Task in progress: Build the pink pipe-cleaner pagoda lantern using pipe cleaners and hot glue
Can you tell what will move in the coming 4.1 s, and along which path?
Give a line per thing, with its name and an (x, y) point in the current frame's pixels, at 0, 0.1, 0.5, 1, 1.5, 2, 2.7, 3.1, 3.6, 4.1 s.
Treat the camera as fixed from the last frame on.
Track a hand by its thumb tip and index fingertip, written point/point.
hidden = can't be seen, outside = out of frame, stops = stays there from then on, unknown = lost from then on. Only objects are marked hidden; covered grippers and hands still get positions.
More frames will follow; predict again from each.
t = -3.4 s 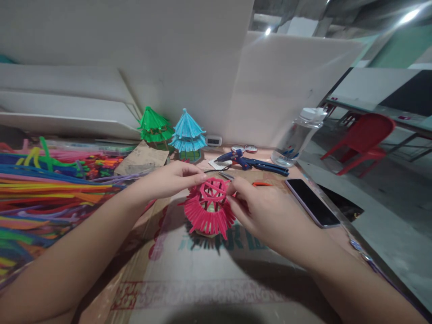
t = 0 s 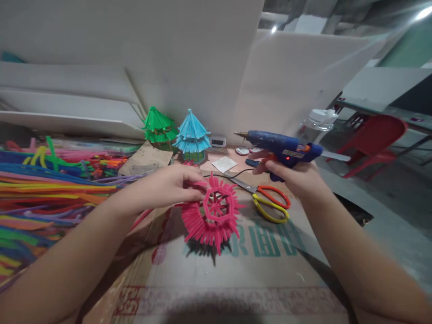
pink pipe-cleaner pagoda lantern: (212, 212) (212, 214) (213, 217) (214, 217) (214, 218) (213, 218) (208, 208) (205, 206) stops
blue hot glue gun: (282, 148) (288, 158) (282, 169) (272, 185) (272, 185) (272, 185) (277, 178) (274, 182) (270, 182) (270, 182)
left hand: (202, 195)/(209, 201) (201, 195)/(209, 201) (205, 198)/(211, 204) (205, 198)/(210, 204) (206, 198)/(212, 203) (206, 199)/(212, 202) (199, 190)/(198, 195) (196, 188)/(194, 192) (196, 188)/(196, 190) (194, 188)/(198, 190)
right hand: (262, 162)/(254, 158) (266, 176)/(262, 172) unknown

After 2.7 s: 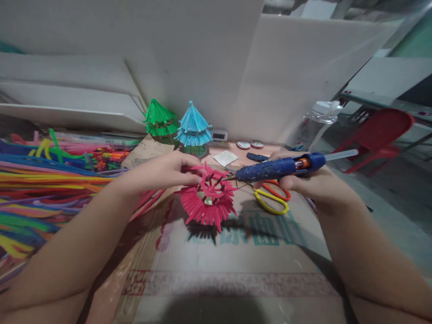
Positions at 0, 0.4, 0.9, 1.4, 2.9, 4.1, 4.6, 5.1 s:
blue hot glue gun: (278, 168) (274, 173) (271, 172) (270, 172) (268, 176) (245, 147) (240, 151) (239, 149)
short pink pipe cleaner: (199, 168) (195, 166) (195, 166) (195, 167) (194, 166) (180, 132) (192, 150) (228, 171)
left hand: (201, 181)/(200, 186) (198, 180)/(196, 183) (198, 180)/(198, 182) (196, 179)/(199, 182) (197, 178)/(194, 183) (182, 133)/(185, 146) (184, 136)/(187, 142) (214, 170)/(222, 167)
right hand: (279, 186)/(266, 177) (273, 193)/(267, 184) (269, 190)/(260, 173) (267, 189)/(262, 173) (263, 197)/(261, 178) (238, 152)/(240, 153) (241, 157)/(242, 154) (258, 163)/(254, 155)

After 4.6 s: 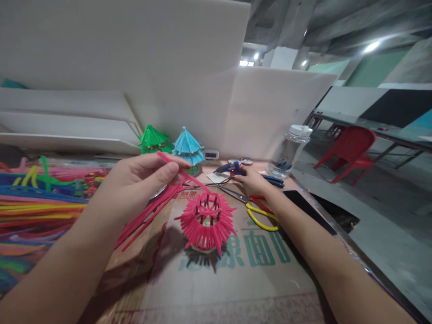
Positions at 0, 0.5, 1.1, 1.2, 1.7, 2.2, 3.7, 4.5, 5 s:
short pink pipe cleaner: (186, 175) (219, 192) (223, 191) (225, 192) (228, 196) (227, 199) (228, 201) stops
left hand: (179, 164)/(181, 167) (206, 192)/(213, 190) (192, 212)/(201, 172) (198, 219)/(211, 180) (214, 228)/(224, 202) (206, 187)/(209, 188) (206, 210)/(211, 202) (205, 209)/(210, 201) (202, 199)/(208, 198)
right hand: (232, 174)/(233, 172) (243, 185)/(240, 177) (239, 193)/(235, 193) (237, 195)/(236, 197) (240, 198)/(241, 201) (238, 200)/(238, 202) (240, 205)/(236, 207) (241, 207)/(239, 212) (239, 209)/(233, 209)

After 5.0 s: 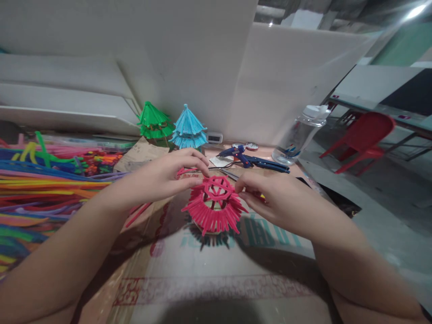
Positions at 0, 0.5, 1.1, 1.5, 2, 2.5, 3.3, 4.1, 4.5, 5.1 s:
pink pipe-cleaner pagoda lantern: (215, 206) (215, 206) (215, 206) (215, 206) (218, 210) (216, 210) (213, 210) (210, 201) (206, 198) (206, 199)
left hand: (205, 181)/(210, 180) (201, 179)/(207, 182) (211, 166)/(215, 167) (204, 181)/(211, 175) (214, 191)/(222, 174) (212, 191)/(217, 179) (214, 195)/(220, 181) (204, 187)/(212, 170) (202, 182)/(208, 166) (202, 183)/(208, 169)
right hand: (243, 193)/(237, 193) (243, 192)/(234, 191) (239, 194)/(240, 189) (232, 185)/(227, 186) (230, 187)/(228, 187) (227, 190)/(223, 191) (228, 191)/(225, 196) (247, 176)/(243, 175) (230, 188)/(225, 185) (230, 186)/(223, 190)

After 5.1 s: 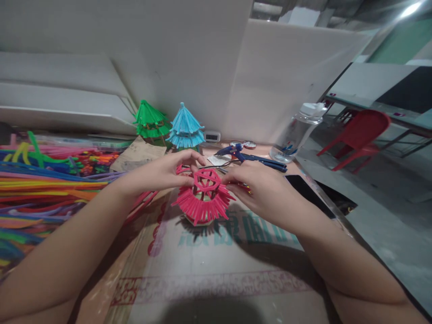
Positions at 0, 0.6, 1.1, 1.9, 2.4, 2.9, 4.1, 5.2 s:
pink pipe-cleaner pagoda lantern: (203, 198) (206, 202) (208, 203) (205, 205) (214, 217) (232, 237) (232, 235) (216, 220)
scissors with yellow and red handles: (248, 188) (248, 188) (252, 190) (298, 207) (284, 226) (283, 226) (282, 231) (268, 206)
short pink pipe cleaner: (224, 182) (232, 188) hidden hidden (241, 167) (264, 183) (265, 179) hidden
left hand: (199, 181)/(205, 168) (191, 173)/(194, 163) (191, 224)/(197, 187) (208, 211)/(205, 200) (212, 234)/(206, 216) (227, 263)/(229, 234) (228, 259)/(229, 230) (212, 259)/(217, 228)
right hand: (227, 184)/(220, 189) (263, 182)/(258, 176) (257, 198)/(250, 185) (277, 211)/(277, 191) (268, 231)/(267, 205) (268, 236)/(266, 209) (268, 243)/(262, 214) (269, 201)/(265, 188)

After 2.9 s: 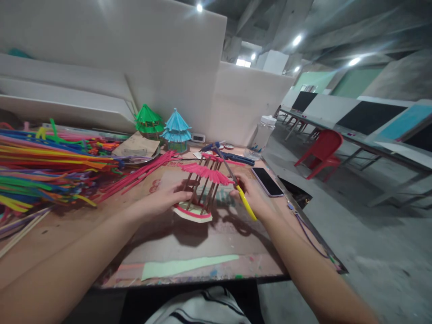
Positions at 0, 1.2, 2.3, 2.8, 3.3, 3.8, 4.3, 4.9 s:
left hand: (196, 196)/(201, 190) (197, 196)/(202, 188) (189, 206)/(195, 192) (202, 158)/(198, 158) (204, 163)/(206, 166) (201, 165)/(202, 168) (200, 161)/(202, 165) (185, 159)/(186, 164)
right hand: (227, 191)/(229, 179) (225, 192)/(225, 181) (235, 178)/(233, 170) (214, 165)/(212, 167) (208, 173)/(204, 175) (205, 173)/(203, 176) (204, 173)/(202, 176) (214, 161)/(212, 162)

